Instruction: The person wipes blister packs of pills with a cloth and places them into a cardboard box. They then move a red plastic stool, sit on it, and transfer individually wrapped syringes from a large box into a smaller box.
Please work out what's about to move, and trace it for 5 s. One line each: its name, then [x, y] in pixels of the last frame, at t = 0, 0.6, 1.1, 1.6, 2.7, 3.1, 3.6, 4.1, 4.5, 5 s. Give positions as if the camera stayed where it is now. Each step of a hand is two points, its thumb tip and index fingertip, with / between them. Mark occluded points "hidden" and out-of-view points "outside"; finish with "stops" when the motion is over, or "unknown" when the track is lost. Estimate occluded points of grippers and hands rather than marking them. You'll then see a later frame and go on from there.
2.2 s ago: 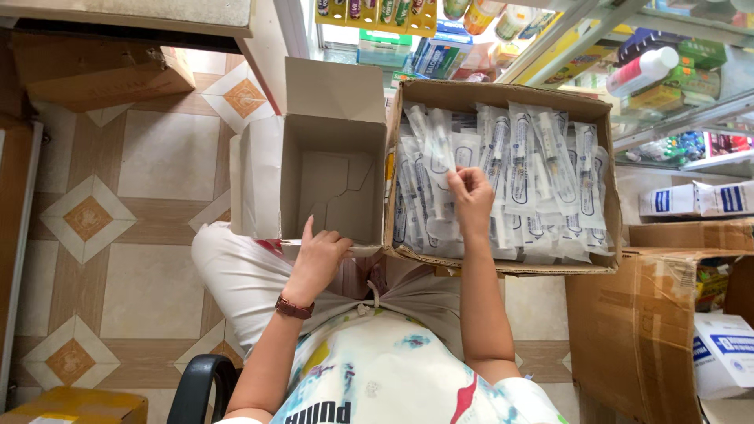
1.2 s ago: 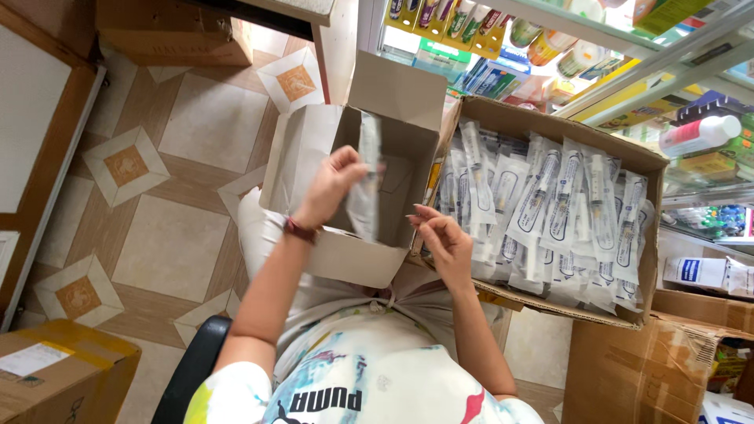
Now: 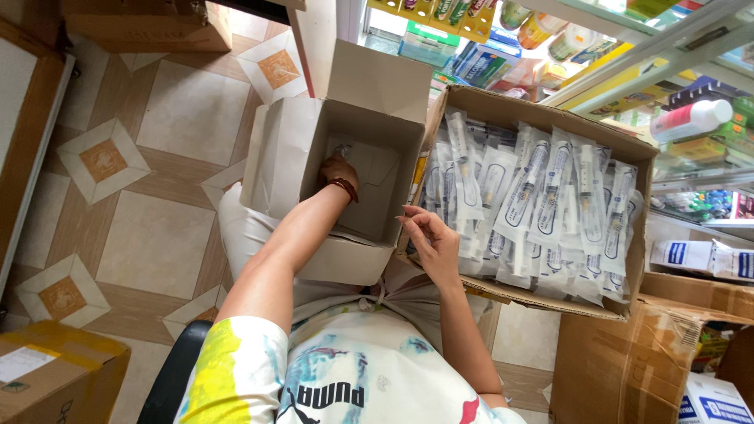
wrapped syringe: [338, 159] [335, 175] stops
wrapped syringe: [463, 163] [463, 163] [463, 163] [468, 159] [440, 181] [370, 144] [355, 176] [351, 178] [349, 167] [348, 176]
left hand: [348, 184]/[334, 160] [361, 182]/[355, 178] [394, 194]/[395, 182] [413, 236]/[418, 219] [419, 211]/[421, 194] [360, 154]/[360, 152] [341, 177]/[341, 169] [340, 162]/[338, 162] [354, 175]/[352, 171] [375, 163]/[370, 150]
right hand: [410, 223]/[408, 222] [410, 223]/[406, 222] [444, 186]/[444, 184] [450, 170]/[468, 167] [450, 199]/[447, 194] [407, 211]/[407, 200] [396, 220]/[396, 208] [393, 225]/[391, 213] stops

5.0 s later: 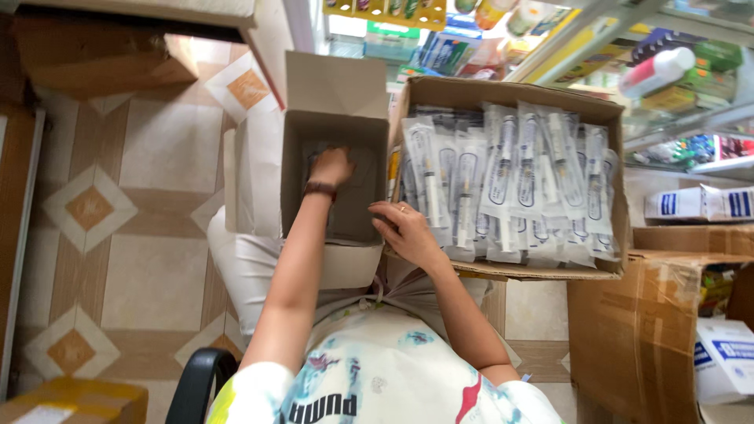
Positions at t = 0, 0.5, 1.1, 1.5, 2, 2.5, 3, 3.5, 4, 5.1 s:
wrapped syringe: [429, 174] [429, 174] [443, 162] [419, 183] [380, 179] [347, 175] [343, 185] stops
left hand: [355, 162]/[348, 150] [408, 217]/[413, 200] [404, 218]/[412, 197] [408, 202]/[428, 184] [390, 170]/[394, 155] [358, 180]/[345, 168] [346, 150]/[335, 159] [348, 187]/[350, 179] [399, 198]/[398, 177] [418, 247]/[418, 224]
right hand: [377, 222]/[373, 209] [420, 198]/[443, 174] [430, 189]/[450, 169] [439, 200]/[442, 174] [431, 206]/[427, 192] [418, 201]/[413, 191] [415, 204]/[410, 195] [413, 206]/[409, 196] [428, 199]/[427, 188] [508, 177]/[520, 172]

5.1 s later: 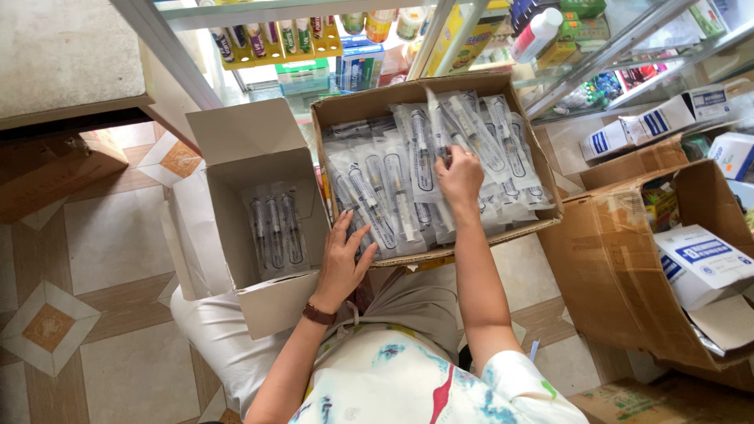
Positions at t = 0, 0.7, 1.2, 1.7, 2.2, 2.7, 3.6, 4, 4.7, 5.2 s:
wrapped syringe: [442, 139] [306, 203] [294, 195] [313, 214] [315, 216] [316, 214] [309, 215] stops
wrapped syringe: [401, 194] [401, 194] [401, 194] [401, 194] [401, 194] [401, 194] [400, 193] [397, 191] [274, 168] [307, 204]
left hand: [374, 247]/[368, 226] [333, 212]/[331, 194] [306, 200]/[294, 187] [312, 203]/[305, 199] [321, 225]/[320, 207] [326, 231]/[323, 216] [357, 236]/[353, 215] [360, 229]/[356, 207] [293, 185]/[281, 179] [317, 207]/[304, 200]
right hand: [438, 158]/[447, 151] [342, 234]/[337, 216] [353, 217]/[349, 208] [352, 221]/[347, 213] [350, 222]/[346, 214] [350, 222]/[345, 215] [401, 219]/[413, 187] [409, 211]/[410, 186] [373, 205]/[365, 200] [369, 210]/[362, 204]

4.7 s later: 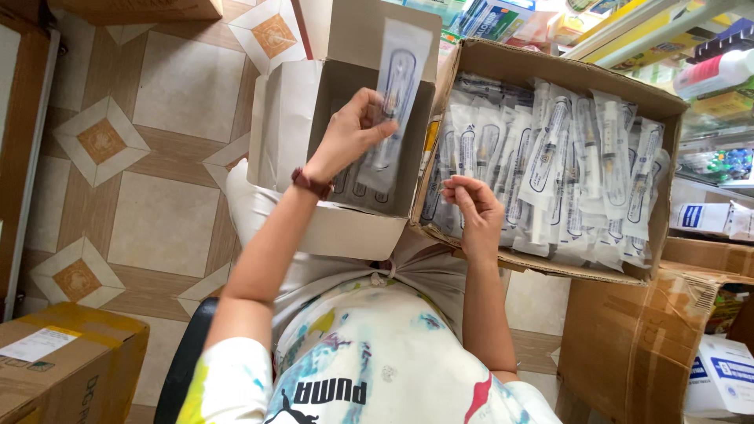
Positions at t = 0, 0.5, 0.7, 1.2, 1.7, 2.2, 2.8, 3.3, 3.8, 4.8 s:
wrapped syringe: [392, 106] [386, 150] [391, 159] stops
wrapped syringe: [548, 146] [548, 146] [548, 146] [548, 146] [548, 146] [538, 153] [558, 171] [488, 190] [379, 130] [372, 153]
left hand: [393, 129]/[382, 116] [390, 155]/[380, 141] [395, 167]/[383, 165] [395, 158]/[387, 146] [423, 170]/[426, 152] [425, 189]/[429, 175] [449, 194]/[457, 175] [470, 183]/[482, 170] [379, 148]/[370, 120] [379, 184]/[369, 184]
right hand: [461, 187]/[455, 178] [453, 190]/[449, 180] [451, 190]/[447, 181] [446, 192]/[441, 183] [504, 199]/[516, 170] [517, 190]/[528, 169] [588, 224]/[587, 204] [544, 225]/[539, 199] [445, 198]/[446, 184] [440, 201]/[440, 187]

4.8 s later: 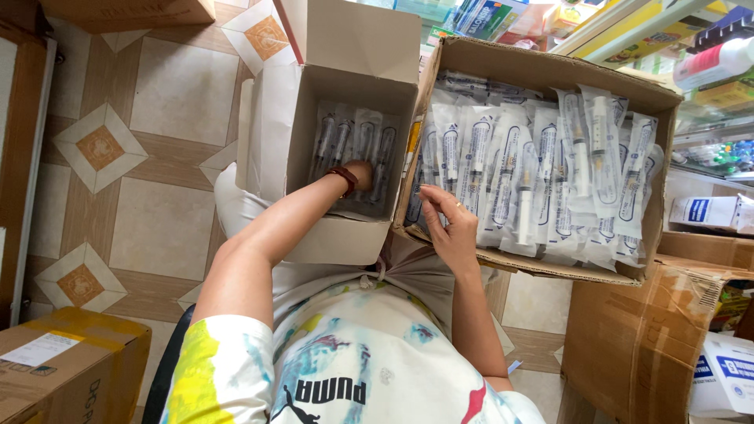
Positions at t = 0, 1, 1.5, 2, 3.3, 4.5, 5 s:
wrapped syringe: [363, 153] [364, 169] [364, 169] hidden hidden hidden hidden
wrapped syringe: [476, 161] [476, 161] [479, 177] [443, 223] [341, 153] hidden hidden
wrapped syringe: [525, 196] [525, 196] [525, 196] [525, 196] [525, 196] [525, 196] [525, 211]
left hand: [371, 184]/[361, 184] [434, 222]/[439, 199] [429, 217]/[435, 202] [401, 148]/[430, 172] [348, 159]/[338, 128] [385, 147]/[386, 128] [421, 227]/[426, 208]
right hand: [426, 201]/[425, 187] [478, 195]/[495, 181] [460, 193]/[481, 165] [477, 208]/[474, 192] [385, 218]/[385, 201] [385, 221]/[384, 207] [500, 222]/[534, 205]

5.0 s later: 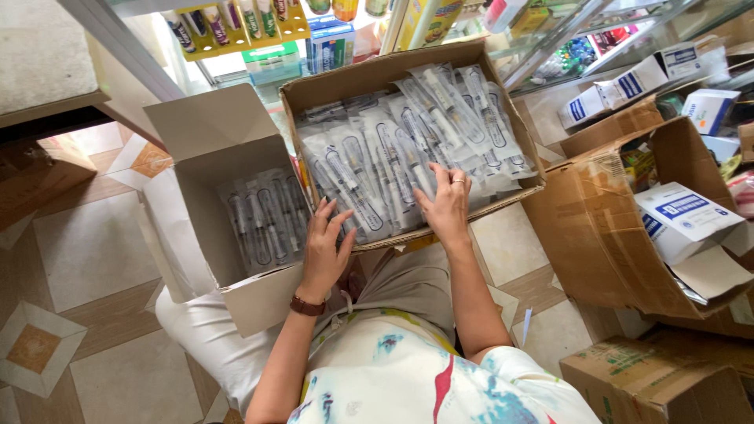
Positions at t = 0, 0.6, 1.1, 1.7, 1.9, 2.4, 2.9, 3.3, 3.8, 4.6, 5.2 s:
wrapped syringe: [417, 168] [406, 151] [250, 155] [242, 192] [240, 201] [237, 215] [237, 215] [237, 215] [237, 215] hidden hidden
wrapped syringe: hidden hidden [340, 162] [340, 162] [340, 162] [340, 162] [340, 162] [343, 170] [353, 155] [306, 170] [244, 203]
left hand: [354, 230]/[349, 212] [357, 220]/[349, 201] [287, 173]/[286, 162] [256, 207]/[234, 184] [252, 213]/[236, 194] [257, 205]/[256, 202] [314, 194]/[310, 179] [340, 218]/[337, 200] [337, 197]/[340, 177] [286, 173]/[288, 163] [245, 201]/[238, 198]
right hand: [417, 191]/[432, 164] [432, 188]/[421, 170] [350, 193]/[338, 188] [328, 221]/[318, 212] [329, 222]/[318, 213] [328, 221]/[317, 213] [352, 186]/[360, 164] [355, 189]/[356, 163] [374, 175]/[371, 150] [366, 151]/[364, 131] [337, 194]/[330, 184]

